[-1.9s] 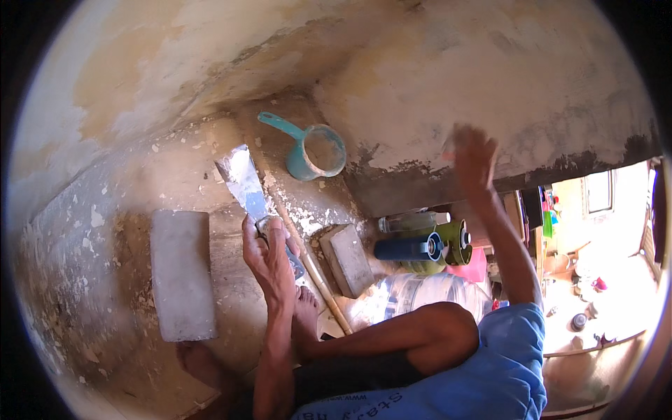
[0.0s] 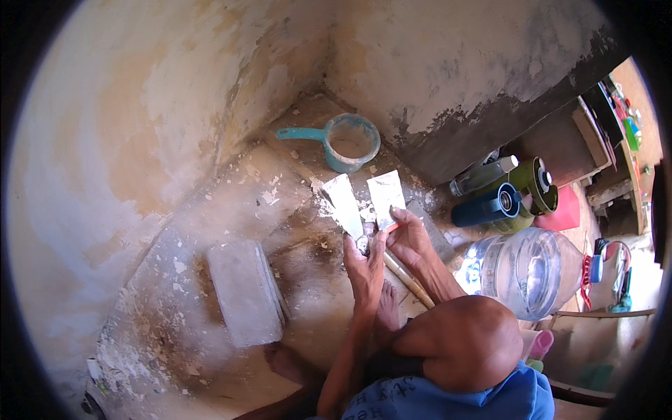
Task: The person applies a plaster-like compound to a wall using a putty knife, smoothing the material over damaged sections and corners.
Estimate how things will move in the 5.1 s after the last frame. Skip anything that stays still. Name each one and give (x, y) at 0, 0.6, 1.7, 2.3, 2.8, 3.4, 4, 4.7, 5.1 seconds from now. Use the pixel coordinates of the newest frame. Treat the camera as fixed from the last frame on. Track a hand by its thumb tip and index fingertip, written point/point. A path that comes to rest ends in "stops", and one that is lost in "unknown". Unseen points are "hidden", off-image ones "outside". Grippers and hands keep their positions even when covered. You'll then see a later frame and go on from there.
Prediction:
narrow metal putty knife with blue handle: (350, 215) (304, 156) (234, 173) (385, 137) (391, 136) (368, 168) (367, 209) (358, 211) (355, 216)
wide flat scraper with orange grip edge: (386, 198) (394, 196) (377, 152) (445, 203) (446, 201) (431, 194) (392, 193) (391, 195) (383, 177)
teal plastic dipper of plaster: (350, 143) (350, 143) (272, 178) (280, 169) stops
left hand: (378, 234)/(366, 230) (313, 170)/(302, 167) (233, 192)/(230, 176) (405, 151)/(396, 139) (409, 150)/(400, 140) (390, 174)/(384, 175) (365, 220)/(363, 213) (360, 227)/(358, 225) (354, 228)/(355, 222)
right hand: (393, 209)/(384, 204) (397, 209)/(391, 200) (384, 159)/(379, 156) (448, 215)/(447, 206) (448, 211)/(446, 203) (433, 203)/(432, 196) (395, 205)/(397, 200) (400, 207)/(397, 201) (401, 187)/(394, 178)

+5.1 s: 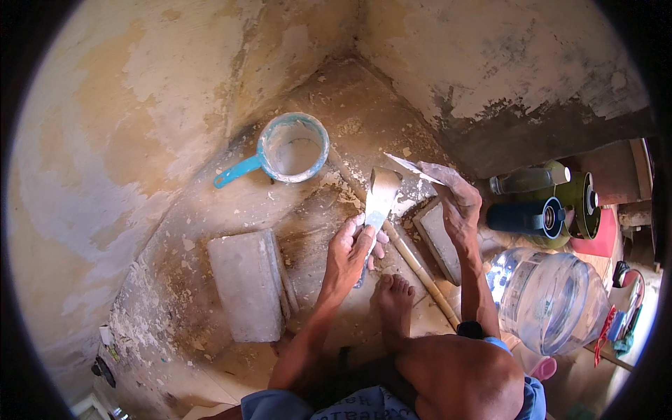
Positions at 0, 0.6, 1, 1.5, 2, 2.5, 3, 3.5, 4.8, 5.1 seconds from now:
narrow metal putty knife with blue handle: (376, 213) (366, 212) (369, 217) (363, 222) (363, 220) (359, 208) (398, 244) (469, 147) (474, 141) (473, 141)
wide flat scraper with orange grip edge: (415, 170) (421, 174) (401, 192) (387, 222) (388, 213) (391, 197) (399, 201) (364, 194) (372, 197) (373, 197)
left hand: (373, 229)/(376, 219) (365, 226)/(357, 212) (371, 232)/(370, 227) (361, 238)/(360, 220) (358, 240)/(354, 221) (363, 230)/(365, 220) (388, 232)/(393, 223) (361, 225)/(365, 212) (364, 225)/(368, 214) (365, 227)/(370, 215)
right hand: (434, 186)/(427, 173) (433, 191)/(431, 178) (413, 206)/(408, 201) (403, 234)/(395, 221) (405, 213)/(394, 203) (401, 210)/(398, 199) (391, 255)/(390, 240) (481, 164)/(480, 151) (487, 162)/(483, 152) (483, 157)/(481, 150)

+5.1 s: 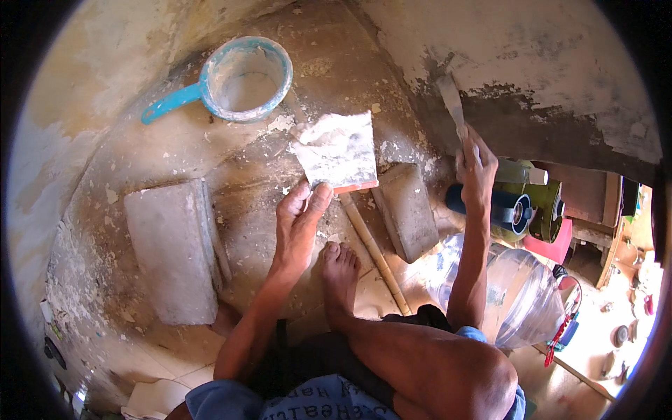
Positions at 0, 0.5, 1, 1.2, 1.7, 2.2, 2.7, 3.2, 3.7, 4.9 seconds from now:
narrow metal putty knife with blue handle: (458, 115) (445, 99) (434, 135) (435, 132) (412, 190) (412, 195) (370, 219) (343, 177) (252, 123) (141, 211)
wide flat scraper with orange grip edge: (338, 152) (336, 154) (299, 140) (297, 135) (312, 135) (321, 136) (375, 175) (371, 180) (395, 87) (409, 76)
left hand: (324, 188)/(330, 174) (323, 189)/(328, 175) (291, 178)/(297, 166) (290, 173)/(293, 160) (302, 175)/(306, 161) (310, 178)/(316, 167) (358, 209)/(366, 211) (347, 211)/(349, 208) (270, 167)/(268, 146) (152, 270)/(156, 252)
right hand: (466, 135)/(463, 127) (458, 131)/(456, 119) (457, 158)/(445, 154) (457, 151)/(449, 146) (431, 224)/(424, 201) (429, 218)/(419, 225) (383, 222)/(372, 214) (375, 203)/(370, 187) (396, 99)/(391, 94) (410, 79)/(410, 74)

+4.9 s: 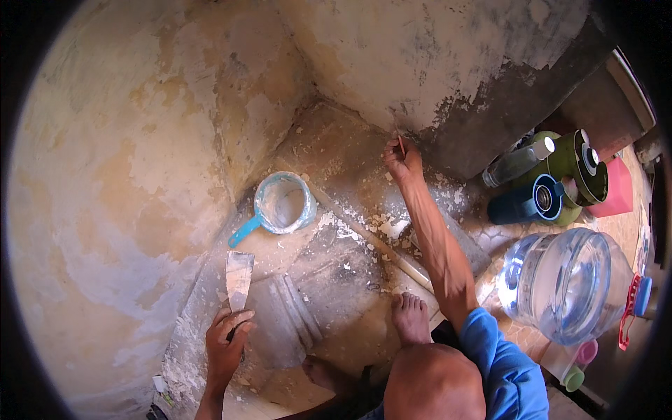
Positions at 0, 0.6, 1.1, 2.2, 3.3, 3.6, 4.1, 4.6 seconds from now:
narrow metal putty knife with blue handle: (237, 296) (235, 299) (227, 307) (232, 301) (238, 302) (239, 308) (231, 325) (369, 342)
wide flat scraper with orange grip edge: (399, 134) (395, 131) (412, 152) (431, 117) (444, 125) (435, 152) (420, 172) (452, 144)
left hand: (247, 327)/(250, 317) (245, 327)/(246, 317) (238, 335)/(238, 325) (242, 329)/(243, 319) (245, 329)/(247, 319) (248, 333)/(248, 324) (239, 358)/(229, 346) (356, 366)/(359, 345)
right hand: (401, 136)/(399, 131) (399, 129)/(395, 123) (419, 154)/(416, 148) (440, 125)/(435, 116) (451, 133)/(441, 119) (442, 157)/(439, 153) (434, 176)/(430, 166) (474, 156)/(435, 139)

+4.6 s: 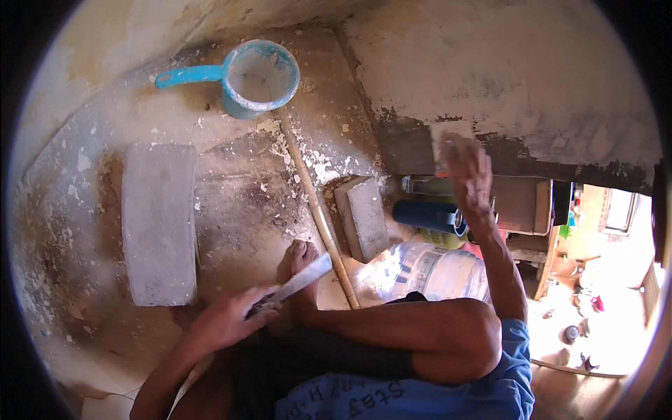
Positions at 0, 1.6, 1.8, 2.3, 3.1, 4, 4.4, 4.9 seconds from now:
narrow metal putty knife with blue handle: (292, 286) (266, 280) (263, 280) (259, 274) (255, 274) stops
wide flat scraper with orange grip edge: (452, 147) (444, 136) (451, 148) (458, 147) (440, 152) (477, 154) (490, 145) (474, 161)
left hand: (272, 315)/(274, 288) (262, 306)/(260, 292) (257, 305)/(254, 288) (255, 301)/(251, 286) (252, 300)/(248, 284) stops
right hand: (455, 164)/(447, 136) (435, 149)/(433, 126) (443, 171)/(445, 154) (451, 164)/(451, 142) (437, 166)/(437, 145) (474, 164)/(469, 136) (483, 156)/(484, 126) (468, 170)/(464, 143)

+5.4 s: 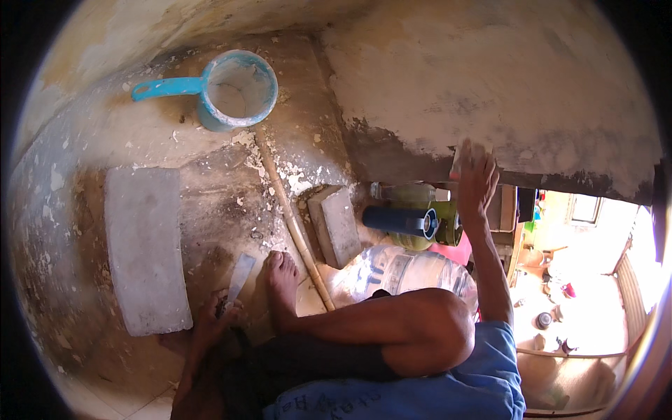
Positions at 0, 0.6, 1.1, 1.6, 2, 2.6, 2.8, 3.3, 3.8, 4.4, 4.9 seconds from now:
narrow metal putty knife with blue handle: (236, 283) (236, 284) (236, 280) (234, 282) (236, 281) (234, 281) (233, 279) (230, 280) (223, 277) stops
wide flat scraper with orange grip edge: (469, 160) (451, 153) (435, 186) (462, 184) (464, 158) (476, 166) (469, 193) (472, 199) (448, 186) (469, 202) (414, 183)
left hand: (235, 310)/(230, 294) (235, 309)/(230, 294) (234, 308)/(230, 292) (232, 309)/(228, 293) (234, 308)/(229, 291) (232, 308)/(228, 291) (231, 308)/(227, 290) (229, 307)/(225, 290) (224, 301)/(219, 286) (225, 300)/(219, 288) (228, 301)/(224, 288)
right hand: (458, 172)/(463, 145) (440, 165)/(445, 139) (430, 193)/(429, 172) (458, 197)/(455, 174) (458, 168)/(460, 143) (468, 179)/(470, 154) (463, 202)/(464, 177) (469, 211)/(468, 187) (443, 198)/(452, 174) (465, 211)/(471, 189) (415, 197)/(424, 175)

